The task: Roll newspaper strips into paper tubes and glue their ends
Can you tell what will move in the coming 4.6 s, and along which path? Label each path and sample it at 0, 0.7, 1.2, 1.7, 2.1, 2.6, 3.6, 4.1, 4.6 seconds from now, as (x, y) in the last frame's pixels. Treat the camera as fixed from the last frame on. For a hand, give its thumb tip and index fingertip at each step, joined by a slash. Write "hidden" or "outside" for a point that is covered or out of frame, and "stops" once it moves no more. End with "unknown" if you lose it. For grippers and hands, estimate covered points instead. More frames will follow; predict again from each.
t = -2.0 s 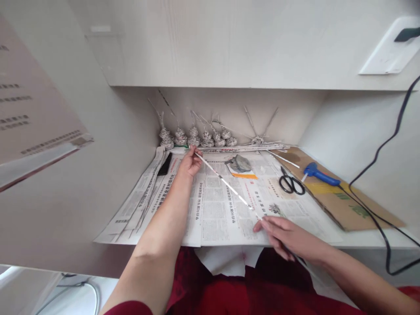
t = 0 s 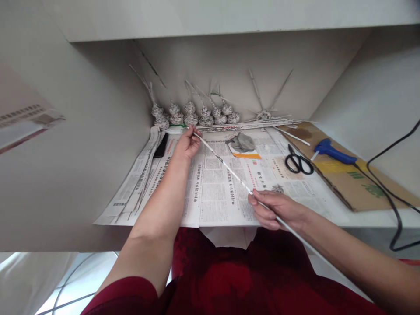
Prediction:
rolled newspaper tube: (251, 192) (255, 196) (259, 183) (263, 186) (260, 195) (263, 181) (265, 184) (264, 189) (261, 190)
left hand: (192, 125)/(193, 127) (198, 126)/(199, 128) (199, 127)/(202, 127) (203, 129)/(207, 129) (202, 128)/(206, 130) (193, 128)/(197, 129) (195, 128)/(199, 129) (197, 128)/(201, 129) (198, 128)/(202, 130)
right hand: (254, 189)/(254, 203) (253, 186)/(254, 198) (249, 176)/(249, 184) (244, 178)/(245, 178) (248, 173)/(245, 184) (286, 198)/(282, 205) (282, 194)/(270, 200) (262, 188)/(259, 195) (254, 186)/(254, 192)

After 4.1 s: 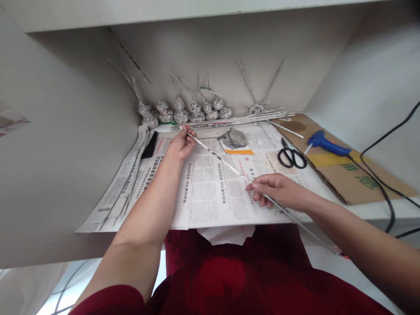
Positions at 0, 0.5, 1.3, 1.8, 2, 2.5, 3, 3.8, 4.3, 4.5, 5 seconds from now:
rolled newspaper tube: (255, 186) (251, 187) (250, 182) (250, 178) (250, 176) (251, 183) (254, 188) (254, 191) (254, 190) (249, 193) (252, 192)
left hand: (184, 125)/(188, 126) (185, 125)/(189, 127) (187, 127)/(191, 129) (188, 128)/(192, 129) (187, 127)/(192, 127) (190, 127)/(195, 129) (193, 126)/(198, 127) (196, 126)/(200, 127) (199, 126)/(203, 125) stops
right hand: (251, 186)/(249, 193) (243, 184)/(245, 190) (239, 174)/(244, 183) (236, 170)/(240, 171) (234, 167)/(238, 168) (229, 167)/(232, 172) (223, 161)/(225, 169) (226, 160)/(225, 171) (223, 156)/(225, 167) (223, 156)/(222, 168) (223, 157)/(226, 168)

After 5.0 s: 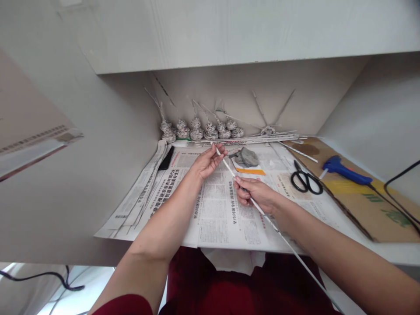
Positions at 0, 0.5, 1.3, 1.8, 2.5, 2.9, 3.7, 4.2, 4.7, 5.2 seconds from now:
rolled newspaper tube: (265, 215) (267, 212) (266, 218) (268, 217) (270, 203) (269, 196) (269, 196) (271, 199) (274, 211) (265, 191)
left hand: (215, 146)/(220, 146) (219, 149)/(223, 146) (221, 151)/(224, 148) (220, 150)/(223, 148) (209, 145)/(213, 144) (205, 144)/(209, 143) (212, 147)/(215, 146) (213, 148)/(216, 147) (213, 147)/(217, 147) (204, 144)/(207, 144)
right hand: (237, 176)/(239, 188) (236, 173)/(236, 183) (240, 176)/(240, 187) (240, 178)/(240, 190) (280, 212)/(282, 225) (297, 227)/(302, 238) (238, 176)/(239, 185) (241, 176)/(244, 178) (240, 175)/(237, 185) (271, 200)/(275, 202)

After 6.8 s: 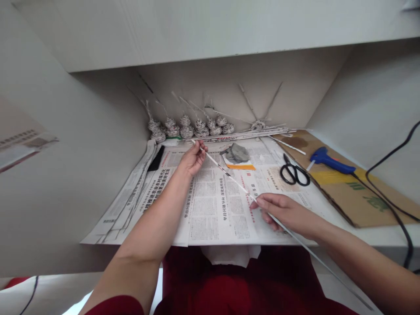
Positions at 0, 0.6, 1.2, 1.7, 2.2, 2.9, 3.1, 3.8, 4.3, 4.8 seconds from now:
rolled newspaper tube: (261, 205) (264, 206) (263, 212) (257, 212) (257, 212) (258, 207) (260, 212) (261, 203) (257, 208) (259, 205)
left hand: (198, 142)/(202, 142) (202, 143)/(206, 143) (209, 146)/(213, 147) (210, 146)/(215, 148) (213, 150)/(217, 147) (214, 151)/(216, 149) (218, 154)/(221, 152) (218, 153)/(221, 151) (221, 154)/(223, 154) (220, 153)/(224, 151)
right hand: (257, 200)/(254, 210) (241, 186)/(243, 194) (229, 178)/(232, 187) (225, 170)/(228, 180) (224, 168)/(227, 177) (222, 162)/(224, 171) (220, 165)/(224, 173) (225, 162)/(229, 172) (224, 163)/(227, 173) (227, 161)/(230, 172)

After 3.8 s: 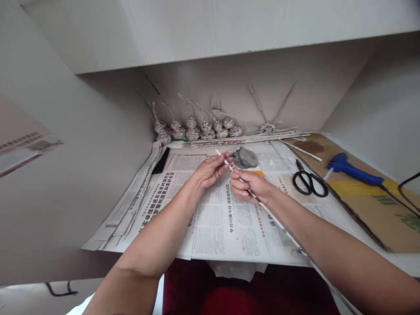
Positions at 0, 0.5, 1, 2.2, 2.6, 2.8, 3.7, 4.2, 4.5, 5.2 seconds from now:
rolled newspaper tube: (273, 217) (268, 222) (270, 219) (266, 221) (268, 221) (265, 222) (271, 224) (277, 229) (278, 232) (274, 231)
left hand: (225, 158)/(228, 156) (228, 159)/(230, 159) (227, 158)/(232, 157) (228, 162)/(231, 158) (227, 161)/(230, 157) (227, 161)/(231, 157) (235, 166)/(236, 163) (246, 176)/(244, 173) (244, 171)/(239, 170) (242, 168)/(240, 168)
right hand: (233, 168)/(237, 179) (231, 170)/(234, 180) (234, 168)/(239, 180) (233, 169)/(233, 181) (232, 168)/(235, 180) (232, 169)/(234, 181) (237, 166)/(241, 163) (240, 166)/(241, 168) (240, 162)/(245, 167) (241, 159)/(245, 166)

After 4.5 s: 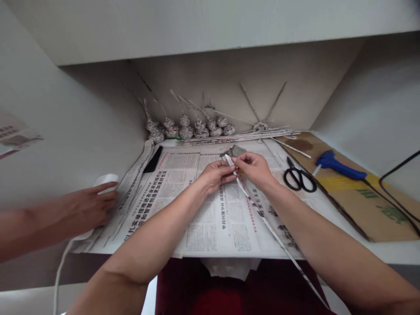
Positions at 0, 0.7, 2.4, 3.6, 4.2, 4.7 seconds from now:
blue hot glue gun: (339, 165) (339, 165) (340, 161) hidden (255, 179) (256, 180)
right hand: (232, 159)/(237, 163) (233, 155)/(237, 163) (333, 168)/(335, 159) unknown

